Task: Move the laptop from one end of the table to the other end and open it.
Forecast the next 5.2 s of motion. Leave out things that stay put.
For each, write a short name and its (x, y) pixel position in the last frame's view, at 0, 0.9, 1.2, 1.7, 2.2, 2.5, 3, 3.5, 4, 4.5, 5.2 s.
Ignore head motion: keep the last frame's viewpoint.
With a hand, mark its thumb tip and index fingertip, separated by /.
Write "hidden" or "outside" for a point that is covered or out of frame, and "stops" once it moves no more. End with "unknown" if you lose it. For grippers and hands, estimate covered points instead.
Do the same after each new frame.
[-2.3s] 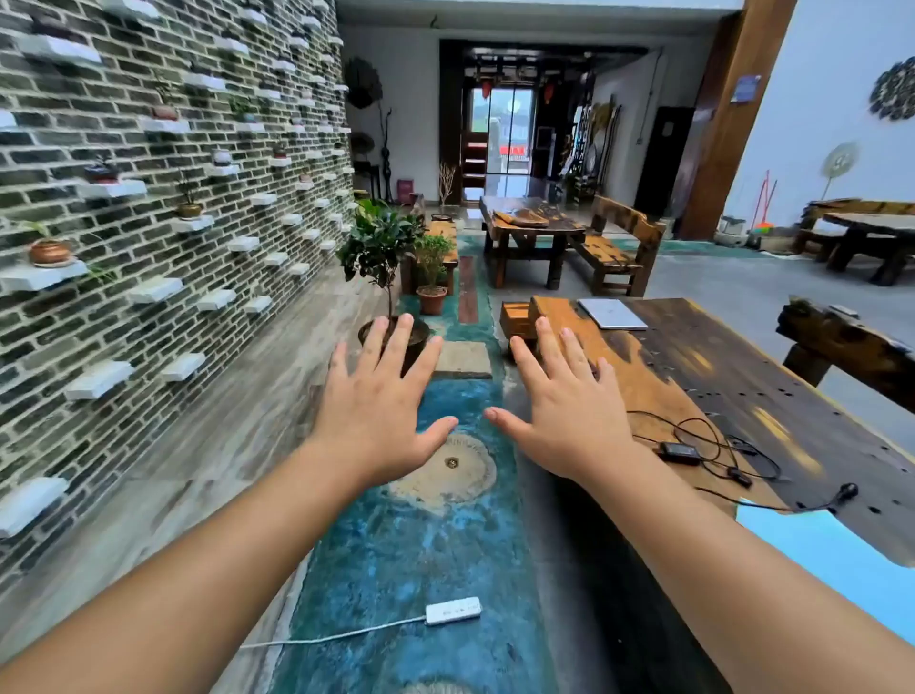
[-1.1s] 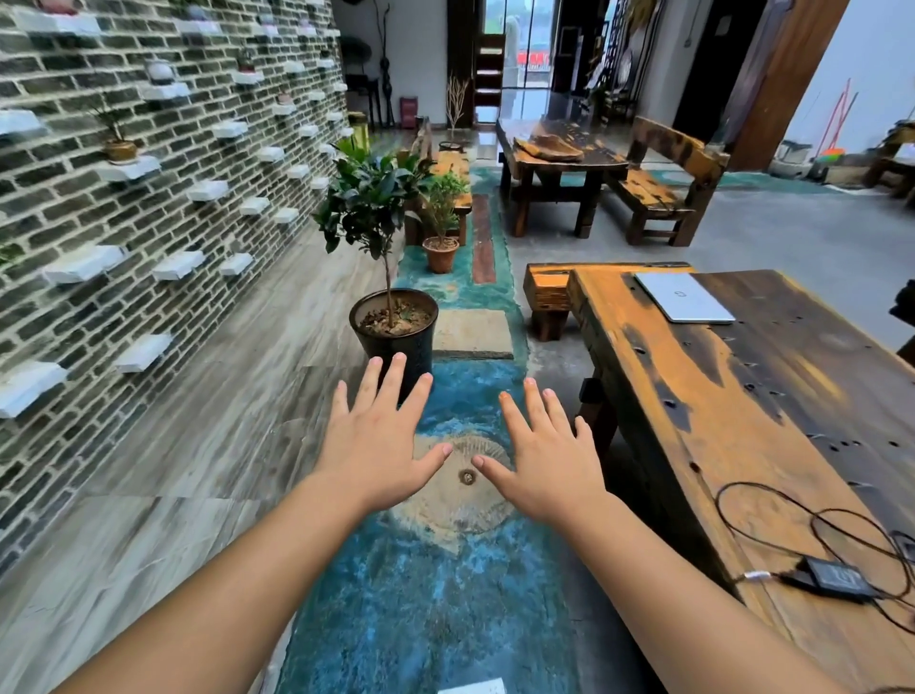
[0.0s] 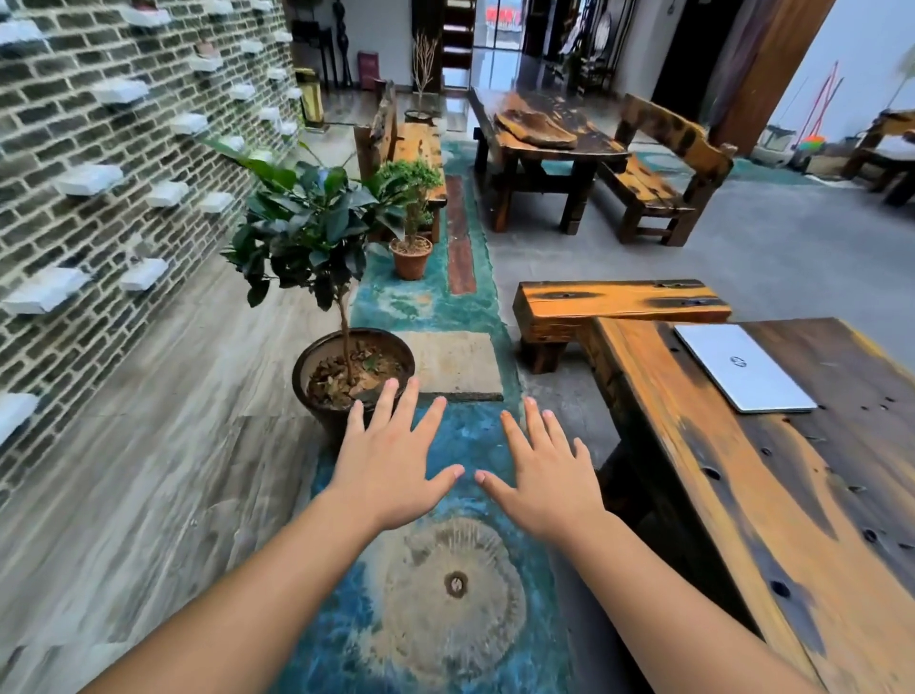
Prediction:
left hand: (462, 463)/(440, 390) (565, 289)/(548, 267) (615, 278)/(607, 258) (687, 276)/(706, 266) (698, 294)/(720, 292) (704, 301)/(721, 300) (731, 312)/(747, 311) (731, 331)/(735, 326) (730, 345)/(724, 325) (727, 339)/(708, 326) (730, 327)/(711, 323)
right hand: (478, 467)/(506, 406) (570, 305)/(584, 286) (623, 298)/(646, 284) (687, 294)/(724, 301) (701, 309)/(739, 324) (712, 319)/(748, 334) (735, 334)/(771, 350) (753, 363)/(782, 386) (750, 378)/(789, 406) (763, 379)/(786, 415) (773, 366)/(775, 386)

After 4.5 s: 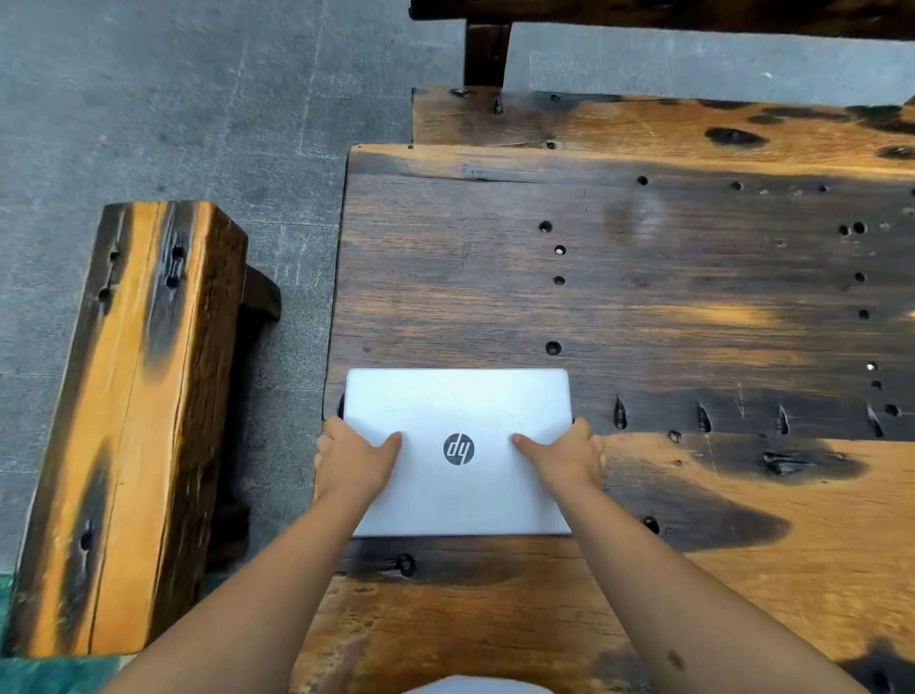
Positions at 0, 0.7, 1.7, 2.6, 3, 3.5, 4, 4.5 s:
silver HP laptop: (457, 449) (463, 472) (515, 636) outside outside outside outside outside
left hand: (399, 434)/(339, 428) (397, 454)/(352, 449) (419, 620)/(351, 569) outside outside outside outside outside
right hand: (514, 434)/(576, 427) (532, 454)/(555, 453) (630, 665)/(635, 624) outside outside outside outside outside

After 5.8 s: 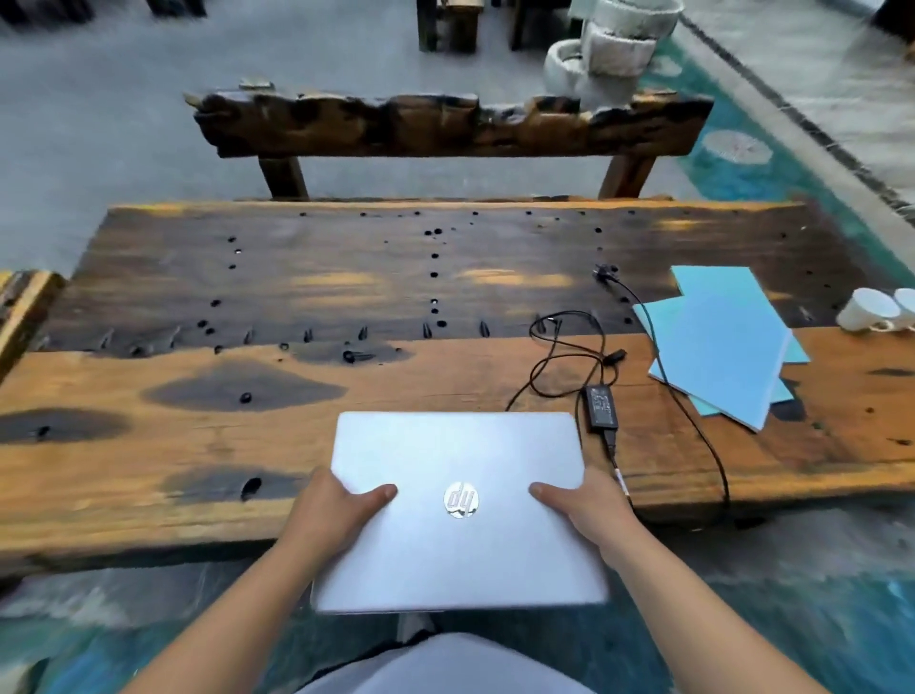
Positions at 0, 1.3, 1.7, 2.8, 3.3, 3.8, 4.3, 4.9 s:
silver HP laptop: (460, 502) (449, 368) (443, 349) (445, 355) (445, 356) (445, 354) (445, 346) (445, 346)
left hand: (392, 487)/(368, 484) (401, 354)/(373, 360) (401, 337)/(374, 347) (407, 345)/(373, 353) (406, 347)/(370, 353) (400, 352)/(369, 350) (370, 367)/(372, 380) (372, 363)/(366, 379)
right hand: (529, 489)/(539, 472) (497, 355)/(507, 352) (484, 336)/(507, 338) (487, 342)/(515, 344) (486, 345)/(513, 349) (489, 349)/(514, 345) (513, 358)/(518, 376) (501, 366)/(520, 368)

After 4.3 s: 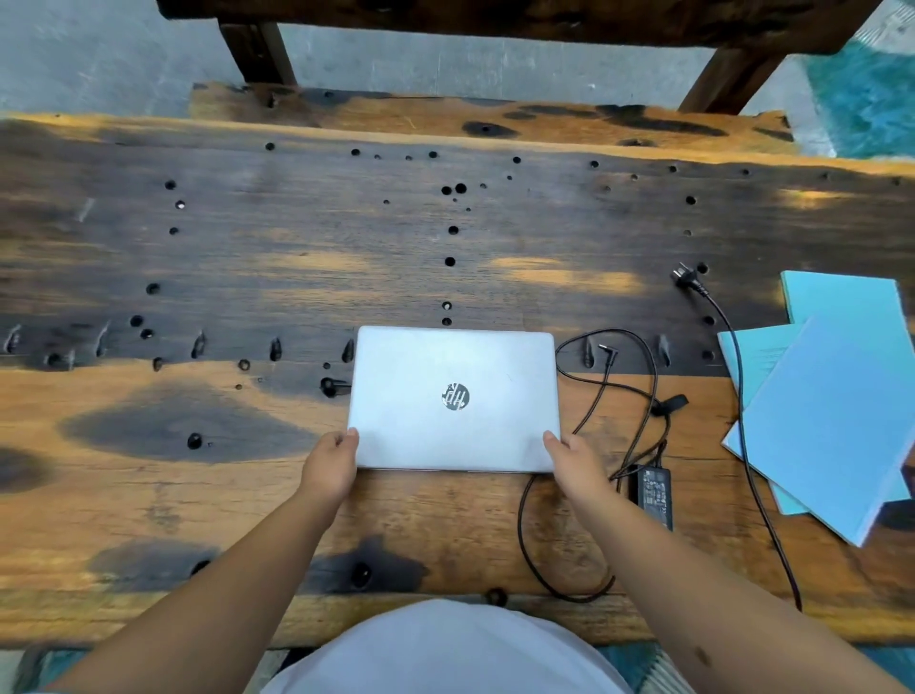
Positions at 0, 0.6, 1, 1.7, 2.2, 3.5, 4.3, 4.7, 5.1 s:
silver HP laptop: (455, 396) (456, 393) (456, 394) (458, 395) (457, 396) (451, 364) (454, 339) stops
left hand: (351, 427)/(355, 436) (354, 419)/(348, 427) (341, 432)/(350, 441) (381, 496)/(391, 493) (429, 469)/(438, 480) (433, 462)/(436, 481) (433, 461)/(437, 480) (432, 462)/(437, 481) (438, 458)/(436, 483)
right hand: (546, 429)/(549, 439) (529, 442)/(553, 433) (474, 477)/(476, 441) (462, 456)/(458, 457) (463, 458)/(459, 455) (457, 286)/(468, 287) (457, 195)/(467, 204) (459, 190)/(468, 196) (458, 240)/(472, 197)

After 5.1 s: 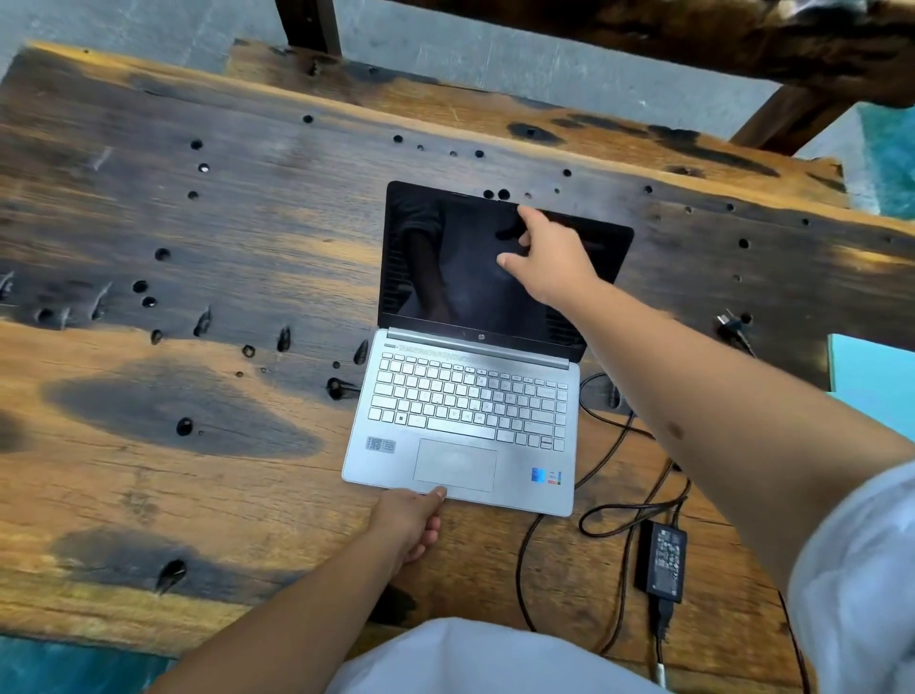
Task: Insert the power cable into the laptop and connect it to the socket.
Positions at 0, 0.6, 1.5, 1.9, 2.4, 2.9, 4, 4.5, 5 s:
left hand: (443, 485)/(438, 512) (474, 535)/(461, 445) (596, 586)/(593, 489) (621, 511)/(605, 436) (585, 423)/(575, 378) (569, 409)/(561, 378) (570, 402)/(561, 374) (569, 398)/(559, 377) (572, 405)/(560, 377)
right hand: (502, 255)/(522, 211) (507, 548)/(546, 473) (640, 578)/(684, 527) (665, 501)/(682, 468) (638, 400)/(639, 391) (608, 390)/(607, 384) (586, 380)/(587, 376) (586, 382)/(591, 384) (588, 384)/(585, 385)

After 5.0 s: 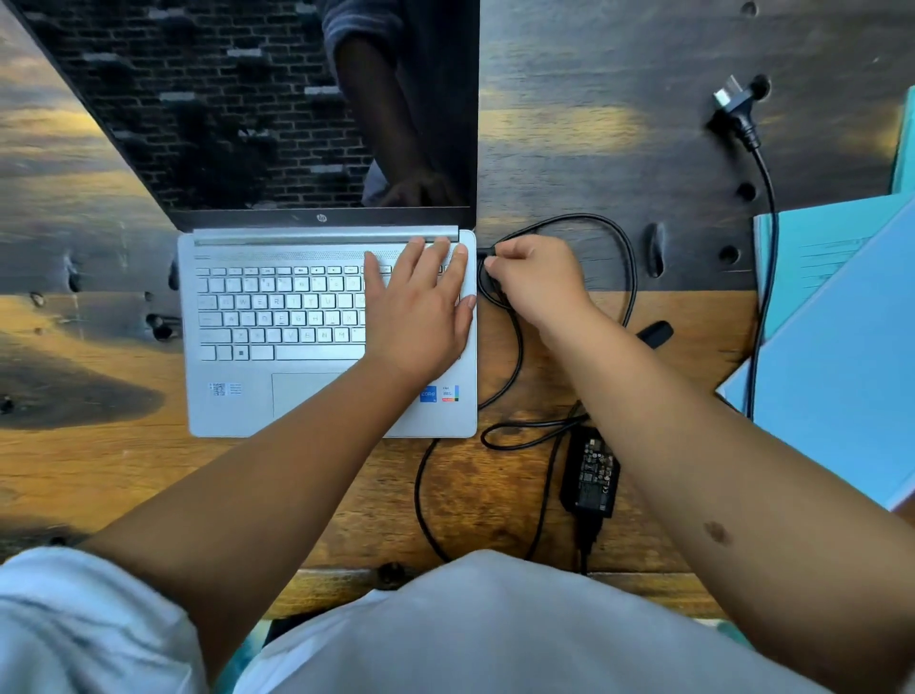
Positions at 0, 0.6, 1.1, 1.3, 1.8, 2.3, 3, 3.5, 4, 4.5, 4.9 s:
black power cable with adapter: (590, 472) (592, 494) (592, 494) (592, 494) (592, 494) (592, 494) (579, 471) (612, 480) (634, 550) outside outside
left hand: (466, 294)/(453, 253) (488, 386)/(462, 296) (474, 551)/(445, 413) (493, 582)/(481, 424) (703, 594)/(721, 428) (810, 374)/(776, 255) (757, 181)/(767, 188) (829, 235)/(837, 259) (794, 531)/(786, 524) outside outside
right hand: (486, 258)/(489, 259) (503, 400)/(562, 300) (521, 529)/(594, 415) (552, 545)/(640, 451) (718, 558)/(820, 496) (805, 380)/(837, 355) (782, 234)/(783, 240) (794, 316)/(798, 327) (759, 597)/(773, 664) outside outside

